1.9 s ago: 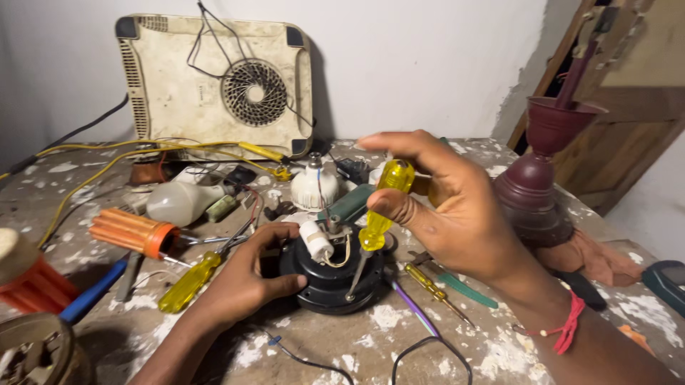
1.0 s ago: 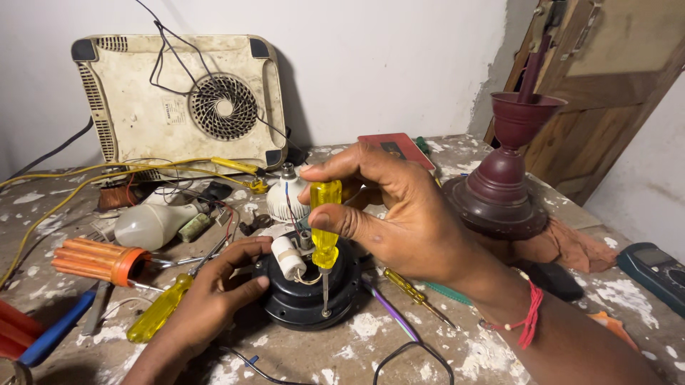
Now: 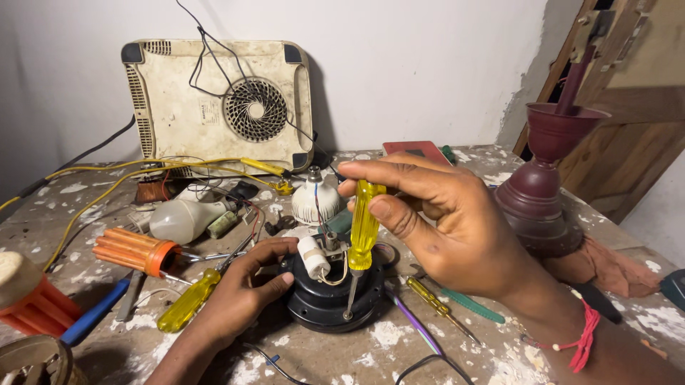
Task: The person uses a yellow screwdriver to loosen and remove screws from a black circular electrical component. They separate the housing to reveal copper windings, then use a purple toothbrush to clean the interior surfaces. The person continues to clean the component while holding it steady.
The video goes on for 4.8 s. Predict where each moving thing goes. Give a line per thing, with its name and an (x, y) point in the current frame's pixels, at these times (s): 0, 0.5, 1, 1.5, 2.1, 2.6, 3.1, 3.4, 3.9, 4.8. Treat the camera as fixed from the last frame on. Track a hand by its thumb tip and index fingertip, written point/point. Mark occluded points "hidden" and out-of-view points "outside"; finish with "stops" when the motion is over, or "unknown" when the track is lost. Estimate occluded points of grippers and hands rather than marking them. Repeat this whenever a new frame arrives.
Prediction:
large yellow screwdriver: (362, 244) (361, 246) (366, 243) (366, 240) (364, 237) (364, 238) (371, 240) (382, 242) (386, 239) (404, 240)
right hand: (374, 208)/(350, 168) (369, 222)/(346, 179) (372, 207)/(356, 183) (363, 209)/(373, 182) (379, 194)/(370, 177) (378, 196)/(359, 173) (381, 204)/(364, 174) (365, 223)/(362, 183) (385, 208)/(361, 177) (391, 209)/(374, 168)

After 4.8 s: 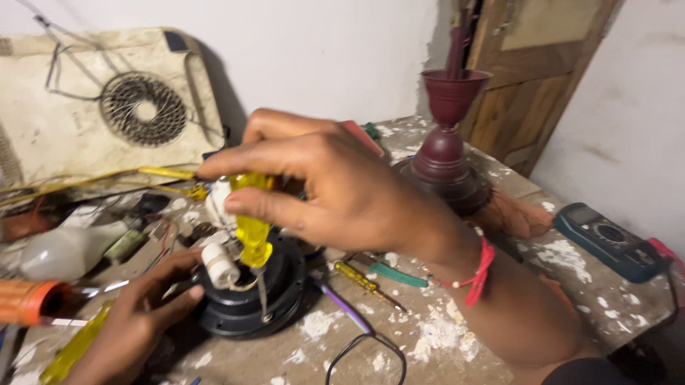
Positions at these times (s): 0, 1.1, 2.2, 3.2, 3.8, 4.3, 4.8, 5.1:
large yellow screwdriver: (255, 242) (239, 256) (241, 268) (233, 262) (229, 260) (220, 262) (228, 257) (234, 263)
left hand: (198, 292)/(203, 260) (209, 267)/(219, 248) stops
right hand: (230, 211)/(204, 167) (200, 213)/(196, 175) (192, 225)/(174, 184) (207, 218)/(189, 185) (209, 203)/(186, 175) (202, 207)/(177, 163) (203, 200)/(183, 171) (194, 224)/(189, 185)

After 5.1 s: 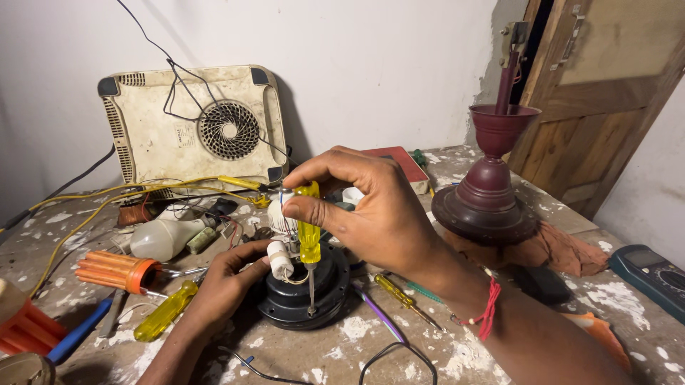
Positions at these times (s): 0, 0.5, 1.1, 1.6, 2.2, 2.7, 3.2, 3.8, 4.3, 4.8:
left hand: (271, 260)/(280, 247) (271, 259)/(280, 248) (270, 259)/(279, 246) (271, 259)/(280, 247) (271, 260)/(279, 246) (271, 260)/(280, 246) (272, 259)/(282, 247) (272, 259)/(281, 247) (271, 261)/(279, 248) (248, 257)/(254, 247)
right hand: (287, 213)/(285, 186) (289, 212)/(279, 183) (301, 197)/(289, 179) (295, 200)/(283, 174) (307, 196)/(290, 176) (312, 192)/(294, 166) (297, 204)/(288, 159) (313, 194)/(297, 166) (298, 200)/(284, 175) (281, 213)/(275, 180)

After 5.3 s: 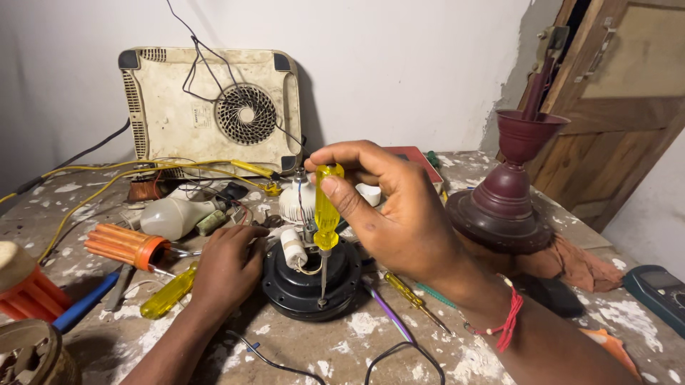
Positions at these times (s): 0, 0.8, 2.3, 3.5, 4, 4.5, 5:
large yellow screwdriver: (326, 230) (319, 231) (320, 229) (326, 233) (347, 188) (390, 258) (394, 285)
right hand: (319, 188)/(311, 164) (312, 190)/(309, 163) (312, 195)/(312, 155) (336, 185)/(312, 162) (351, 155)/(346, 128) (391, 277)/(400, 258) (414, 319)/(413, 308)

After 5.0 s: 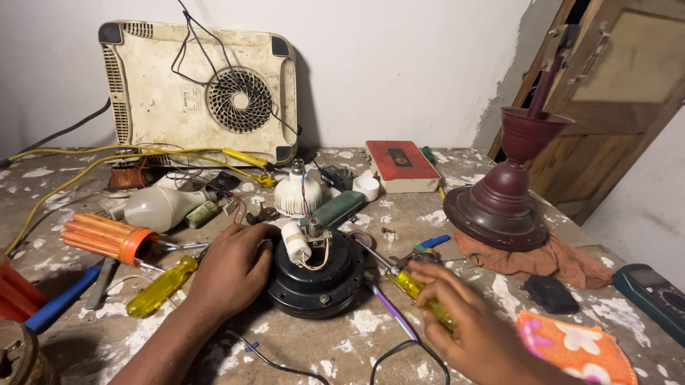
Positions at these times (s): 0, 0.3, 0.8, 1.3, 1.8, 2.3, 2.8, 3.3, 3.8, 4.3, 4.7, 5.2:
small metal screw: (323, 299) (323, 299) (323, 299) (324, 299) (328, 289) (359, 259) (379, 244) (433, 196) (445, 181) hidden hidden hidden
right hand: (426, 319)/(426, 308) (410, 328)/(409, 315) (344, 310)/(348, 298) (326, 304)/(327, 294) (328, 296)/(329, 289) (376, 255)/(365, 249) (403, 238)/(392, 236) (447, 190)/(441, 193) (453, 184)/(439, 176) (425, 206)/(425, 199) (430, 191)/(429, 186) (413, 214)/(410, 207)

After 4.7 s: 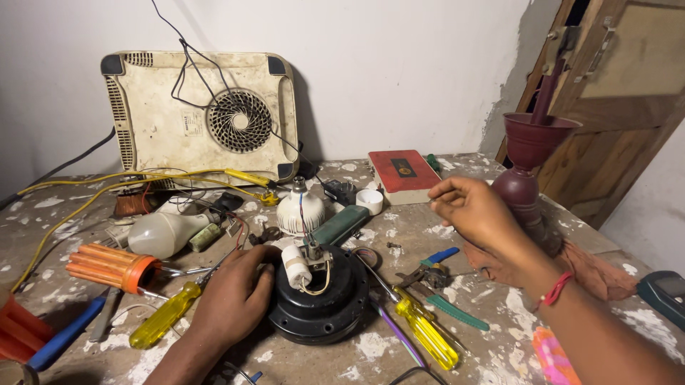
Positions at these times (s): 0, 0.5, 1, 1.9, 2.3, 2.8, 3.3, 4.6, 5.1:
small metal screw: hidden hidden (391, 235) (397, 243) (402, 242) (402, 242) (400, 242) (408, 234) hidden
right hand: (432, 206)/(431, 200) (417, 230)/(412, 223) (400, 237)/(395, 230) (407, 242)/(400, 233) (414, 235)/(405, 223) (433, 228)/(423, 215) (417, 254)/(411, 247) (418, 237)/(414, 223) (370, 259)/(374, 254)

